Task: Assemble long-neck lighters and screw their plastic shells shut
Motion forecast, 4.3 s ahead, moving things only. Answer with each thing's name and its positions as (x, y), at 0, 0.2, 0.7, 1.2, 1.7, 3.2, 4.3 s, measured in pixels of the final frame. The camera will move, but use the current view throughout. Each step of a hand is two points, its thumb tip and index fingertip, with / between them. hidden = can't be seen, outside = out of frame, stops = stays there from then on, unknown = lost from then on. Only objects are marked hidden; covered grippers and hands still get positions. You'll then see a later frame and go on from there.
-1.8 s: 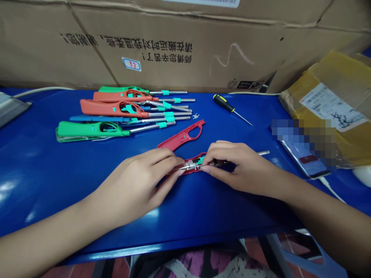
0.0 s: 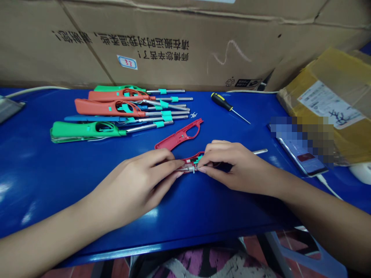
right hand: (201, 169)/(200, 174) (201, 169)/(200, 174) (200, 170)/(199, 175) (200, 170)/(202, 175) (200, 165)/(200, 171) (202, 160)/(200, 166) (196, 168)/(191, 161)

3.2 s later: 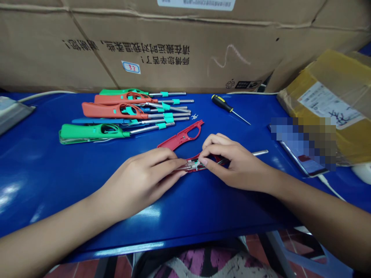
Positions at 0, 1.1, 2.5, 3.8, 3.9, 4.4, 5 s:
left hand: (182, 176)/(192, 167) (183, 173)/(189, 167) (182, 171)/(188, 164) (181, 167)/(187, 164) (179, 167)/(186, 163) (182, 166)/(186, 161) (168, 148)/(173, 143)
right hand: (202, 160)/(201, 166) (197, 168)/(192, 161) (201, 160)/(196, 158) (198, 159)/(198, 153) (202, 151)/(202, 147) (216, 156)/(213, 154) (201, 185)/(184, 169)

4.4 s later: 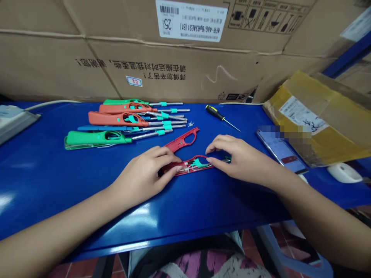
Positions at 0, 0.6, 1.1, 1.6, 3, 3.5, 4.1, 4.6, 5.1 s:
red plastic lighter shell cover: (180, 142) (178, 144) (176, 145) (176, 144) (177, 143) (178, 144) (188, 137) (192, 152) (189, 159)
left hand: (180, 168)/(183, 164) (168, 152)/(172, 147) (170, 154)/(167, 146) (168, 155)/(169, 147) (179, 163)/(176, 156) (171, 155)/(160, 158) (162, 149)/(161, 156) (171, 166)/(174, 152) (178, 173)/(182, 155)
right hand: (209, 158)/(207, 157) (197, 184)/(182, 170) (196, 188)/(180, 167) (198, 185)/(182, 172) (205, 153)/(197, 148) (211, 144)/(205, 144) (212, 137)/(220, 130) (217, 134)/(225, 133) (210, 160)/(206, 152)

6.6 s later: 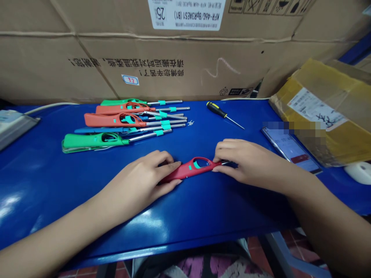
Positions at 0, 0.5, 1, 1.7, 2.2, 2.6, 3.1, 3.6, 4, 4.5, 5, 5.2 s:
red plastic lighter shell cover: (188, 169) (188, 169) (190, 162) (189, 164) (189, 161) (189, 164) (189, 162) (189, 166) (190, 168) (190, 165) (188, 171) (188, 171)
left hand: (179, 181)/(183, 167) (178, 179)/(183, 166) (180, 174)/(181, 164) (178, 176)/(181, 176) (174, 173)/(177, 172) (171, 174)/(176, 171) (172, 174)/(175, 171) (174, 177)/(178, 173) (176, 179)/(178, 176) (179, 173)/(180, 163) (181, 183)/(183, 169) (179, 182)/(183, 169)
right hand: (214, 170)/(218, 169) (214, 169)/(221, 171) (212, 162)/(213, 158) (210, 165)/(210, 162) (218, 164)/(216, 156) (214, 169)/(211, 162) (215, 162)/(215, 162) (210, 169)/(216, 167) (203, 173)/(207, 167) (206, 170)/(206, 164) (201, 178)/(196, 164) (200, 179)/(195, 165)

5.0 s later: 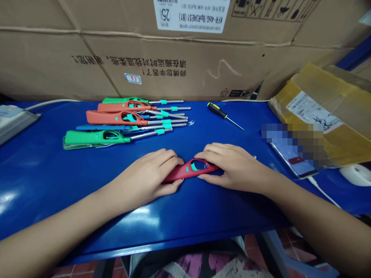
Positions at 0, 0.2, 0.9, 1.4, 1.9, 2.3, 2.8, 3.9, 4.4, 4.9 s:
red plastic lighter shell cover: (188, 169) (188, 170) (187, 170) (187, 169) (187, 167) (188, 164) (188, 162) (187, 161) (188, 163) (190, 165)
left hand: (181, 181)/(184, 167) (180, 180)/(184, 167) (180, 180)/(183, 168) (179, 179)/(183, 168) (182, 177)/(186, 164) (183, 176)/(185, 161) (182, 174)/(184, 158) (183, 170)/(184, 157) (184, 172)/(187, 158) (179, 174)/(184, 158)
right hand: (202, 176)/(196, 163) (201, 177)/(195, 164) (201, 174)/(195, 163) (200, 174)/(195, 164) (201, 173)/(194, 160) (203, 172)/(195, 157) (204, 169)/(200, 157) (207, 167)/(197, 154) (200, 174)/(195, 152) (200, 172)/(198, 158)

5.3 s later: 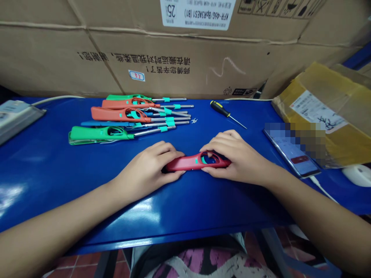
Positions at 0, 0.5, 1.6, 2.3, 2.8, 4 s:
red plastic lighter shell cover: (194, 161) (195, 161) (183, 143) stops
left hand: (182, 170)/(185, 158) (182, 171)/(186, 156) (175, 150)/(172, 138) (184, 170)/(193, 165) (186, 169)/(194, 165) (182, 170)/(199, 163)
right hand: (204, 171)/(202, 157) (202, 170)/(204, 157) (209, 161)/(208, 160) (208, 163)/(210, 164) (210, 163)/(212, 167) (222, 155)/(223, 155)

